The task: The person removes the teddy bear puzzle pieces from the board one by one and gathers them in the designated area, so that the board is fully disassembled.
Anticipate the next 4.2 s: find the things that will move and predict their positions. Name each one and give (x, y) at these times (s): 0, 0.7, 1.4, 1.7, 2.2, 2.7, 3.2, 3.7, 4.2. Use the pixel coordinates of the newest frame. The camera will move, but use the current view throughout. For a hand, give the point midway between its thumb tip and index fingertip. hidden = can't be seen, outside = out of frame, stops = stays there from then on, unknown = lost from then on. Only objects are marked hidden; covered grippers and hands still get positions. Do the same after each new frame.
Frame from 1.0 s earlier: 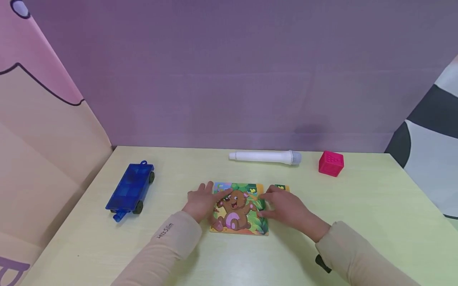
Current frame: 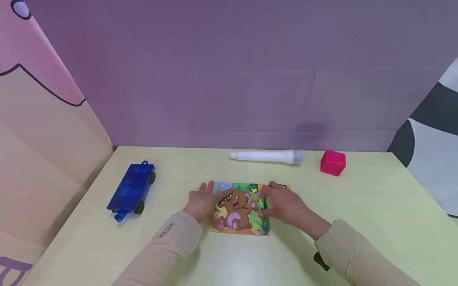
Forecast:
puzzle piece with bear paw and leaves: (258, 205) (258, 204) (258, 204) (259, 204) (276, 197) (299, 194) (306, 193) stops
right hand: (268, 206) (268, 198) (267, 206) (268, 205) (284, 199) (307, 195) (315, 194) (315, 194) (297, 194)

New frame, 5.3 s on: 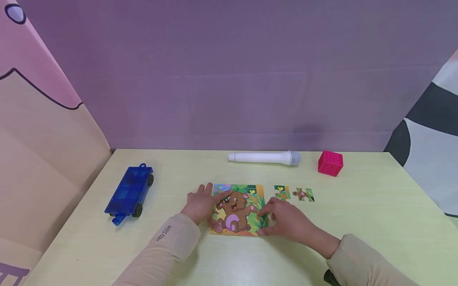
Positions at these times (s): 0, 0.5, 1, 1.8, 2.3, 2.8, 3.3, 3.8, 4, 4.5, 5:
corner puzzle piece with green leaves: (256, 223) (256, 222) (256, 222) (280, 205) (310, 193) (325, 194) stops
right hand: (266, 224) (267, 223) (267, 223) (290, 205) (320, 195) (335, 195) (336, 197) (325, 195) (313, 195) (276, 201) (256, 203)

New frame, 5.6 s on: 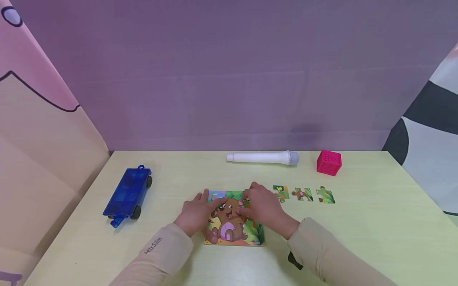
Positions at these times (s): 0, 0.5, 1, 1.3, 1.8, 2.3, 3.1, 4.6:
puzzle piece with bear forehead and ears: (234, 198) (234, 198) (234, 198) (233, 198) (233, 197) (234, 198) (265, 204) (285, 212)
right hand: (249, 206) (249, 204) (249, 202) (247, 201) (247, 201) (248, 201) (277, 204) (271, 209)

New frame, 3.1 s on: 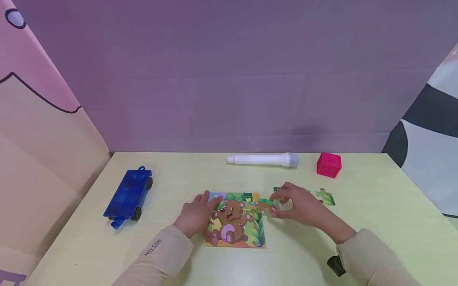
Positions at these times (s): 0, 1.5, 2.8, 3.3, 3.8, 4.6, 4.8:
puzzle piece with bear forehead and ears: (266, 206) (285, 215) stops
brown puzzle piece with bear face: (234, 218) (234, 218) (234, 215) (235, 215) (237, 214) (276, 214) (286, 214)
right hand: (278, 206) (272, 210) (248, 216) (249, 217) (252, 214) (286, 214) (298, 214)

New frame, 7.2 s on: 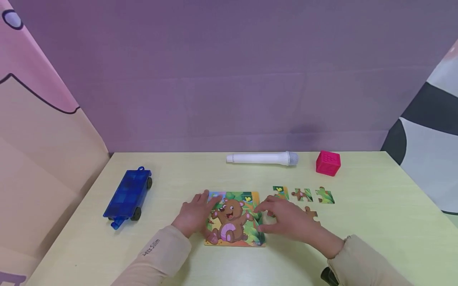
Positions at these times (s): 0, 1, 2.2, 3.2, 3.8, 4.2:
puzzle piece with pink belly and foot: (234, 236) (234, 235) (239, 226) (293, 213) (327, 213) (334, 216)
right hand: (263, 220) (247, 232) (252, 224) (303, 212) (337, 215) (345, 217)

